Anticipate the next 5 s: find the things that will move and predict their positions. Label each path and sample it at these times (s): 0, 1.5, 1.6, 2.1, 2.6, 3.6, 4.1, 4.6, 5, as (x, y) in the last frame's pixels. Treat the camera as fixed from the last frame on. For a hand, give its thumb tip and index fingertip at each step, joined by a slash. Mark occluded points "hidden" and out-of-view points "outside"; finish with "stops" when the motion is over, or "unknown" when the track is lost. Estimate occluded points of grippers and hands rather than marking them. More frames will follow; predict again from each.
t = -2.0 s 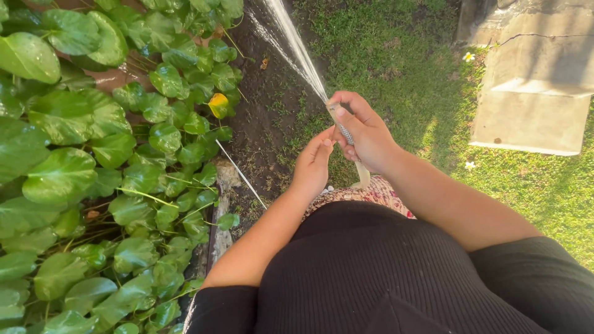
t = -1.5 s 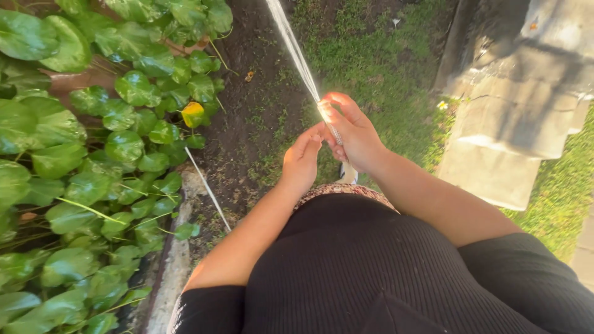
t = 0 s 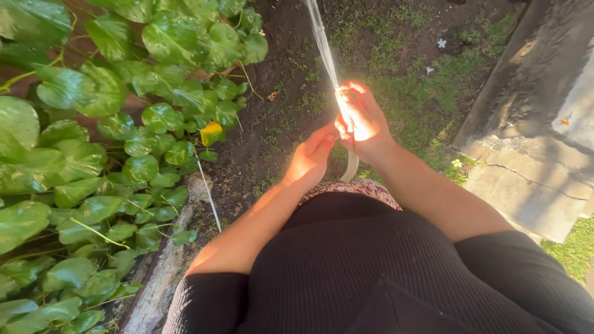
translucent beige garden hose: (352, 156) (360, 119) (357, 122) (354, 127) (363, 123) (373, 122) stops
left hand: (330, 138)/(335, 129) (347, 96)/(354, 103) (344, 98)/(350, 101) (345, 97)/(347, 98) (353, 96)/(360, 112) (368, 92)/(372, 109) (368, 91)/(374, 107) (367, 92)/(373, 107) (365, 93)/(369, 111)
right hand: (346, 96)/(341, 88) (348, 70)/(343, 62) (344, 70)/(338, 64) (347, 74)/(343, 68) (360, 72)/(354, 68) (375, 69)/(372, 65) stops

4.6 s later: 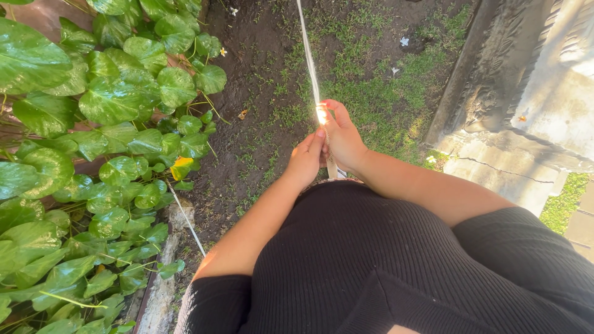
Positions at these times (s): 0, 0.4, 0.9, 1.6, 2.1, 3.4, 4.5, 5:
translucent beige garden hose: (330, 164) (330, 165) (326, 165) (327, 159) (328, 166) (323, 169) (293, 172) (285, 201)
left hand: (319, 132)/(329, 145) (318, 133)/(325, 149) (310, 136)/(315, 132) (306, 153)/(310, 141) (309, 150)/(315, 139) (297, 153)/(307, 141) (291, 172)/(279, 158) (273, 180)/(276, 160)
right hand: (322, 113)/(320, 105) (321, 114)/(318, 106) (314, 109)/(311, 99) (315, 92)/(317, 112) (314, 103)/(316, 122) (302, 109)/(305, 134) (267, 123)/(266, 114) (266, 151)/(264, 140)

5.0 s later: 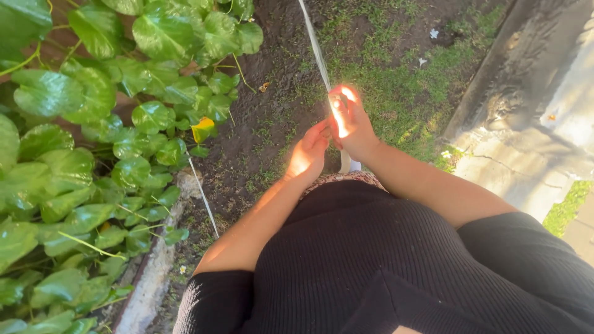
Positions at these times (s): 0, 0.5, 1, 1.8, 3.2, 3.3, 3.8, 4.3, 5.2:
translucent beige garden hose: (344, 158) (347, 158) (370, 144) (392, 129) (394, 135) (392, 136) (385, 138) stops
left hand: (324, 141)/(328, 121) (326, 137)/(331, 119) (344, 120)/(350, 106) (371, 104)/(371, 88) (372, 113)/(376, 93) (371, 113)/(376, 93) (364, 113)/(364, 96) (367, 111)/(370, 94) (367, 109)/(370, 92)
right hand: (335, 102)/(330, 93) (339, 107)/(336, 94) (353, 98)/(349, 82) (378, 80)/(373, 67) (391, 81)/(386, 71) (388, 82)/(383, 72) (369, 88)/(366, 76) (378, 86)/(376, 72) (377, 85)/(375, 71)

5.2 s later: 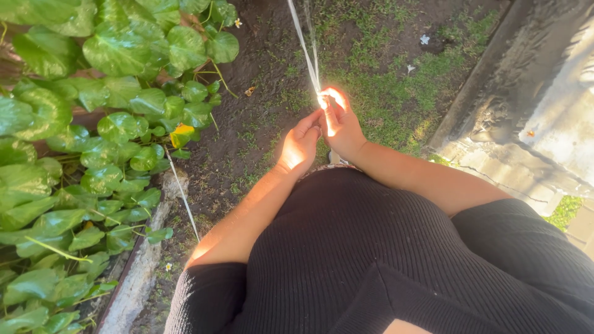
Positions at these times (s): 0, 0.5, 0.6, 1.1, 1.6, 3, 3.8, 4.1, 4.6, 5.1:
translucent beige garden hose: (333, 156) (324, 157) (324, 158) (325, 158) (326, 158) (308, 185) (360, 173) (366, 172) stops
left hand: (316, 129)/(321, 111) (304, 131)/(307, 113) (304, 131)/(308, 113) (302, 128)/(308, 111) (303, 130)/(309, 112) (291, 154)/(300, 138) (340, 145)/(350, 129) (346, 142)/(354, 126) (350, 139)/(357, 123) (352, 138)/(361, 122)
right hand: (323, 107)/(322, 92) (309, 109)/(307, 95) (309, 109)/(308, 94) (310, 108)/(308, 94) (308, 114)/(308, 96) (305, 135)/(303, 129) (366, 120)/(362, 115) (370, 121)/(366, 112) stops

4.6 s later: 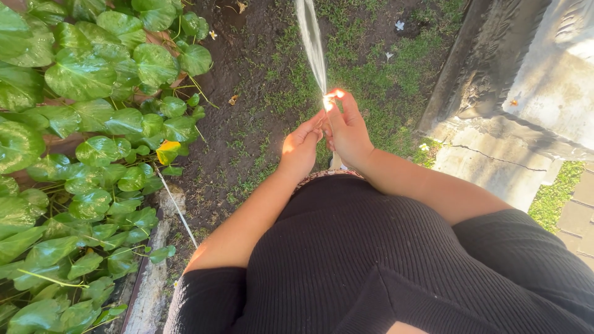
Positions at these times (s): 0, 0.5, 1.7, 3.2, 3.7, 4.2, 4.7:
translucent beige garden hose: (336, 158) (336, 158) (321, 162) (323, 160) (325, 160) (327, 160) (321, 162)
left hand: (318, 130)/(323, 113) (319, 128)/(326, 111) (301, 135)/(306, 117) (303, 133)/(309, 114) (303, 134)/(309, 115) (306, 132)/(310, 116) (297, 136)/(302, 118)
right hand: (329, 106)/(325, 96) (329, 104)/(325, 97) (307, 110)/(304, 98) (307, 105)/(305, 97) (308, 107)/(306, 97) (311, 109)/(310, 97) (300, 113)/(298, 101)

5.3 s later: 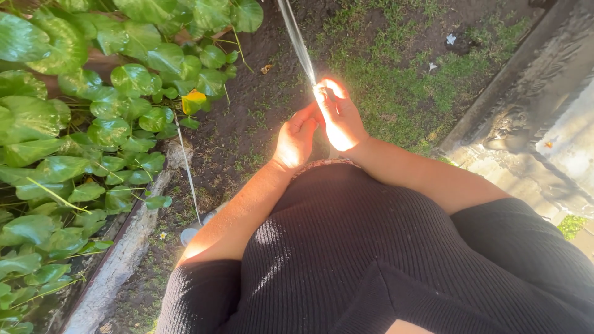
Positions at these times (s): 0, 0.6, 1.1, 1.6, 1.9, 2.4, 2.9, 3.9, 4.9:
translucent beige garden hose: (333, 151) (320, 151) (311, 159) (309, 149) (296, 150) (309, 156) (371, 146) (410, 142) (385, 154)
left hand: (313, 121)/(322, 104) (303, 119)/(312, 100) (298, 129)/(311, 112) (307, 133)/(317, 132) (301, 140)/(310, 130) (311, 141)/(300, 120) (365, 136)/(352, 111) (403, 124)/(383, 105) (389, 136)/(383, 112)
right hand: (320, 96)/(317, 85) (314, 95)/(311, 84) (307, 104)/(309, 92) (313, 90)/(315, 85) (290, 92)/(294, 85) (305, 101)/(308, 89) (371, 90)/(369, 83) (414, 77)/(404, 74) (404, 89)/(397, 84)

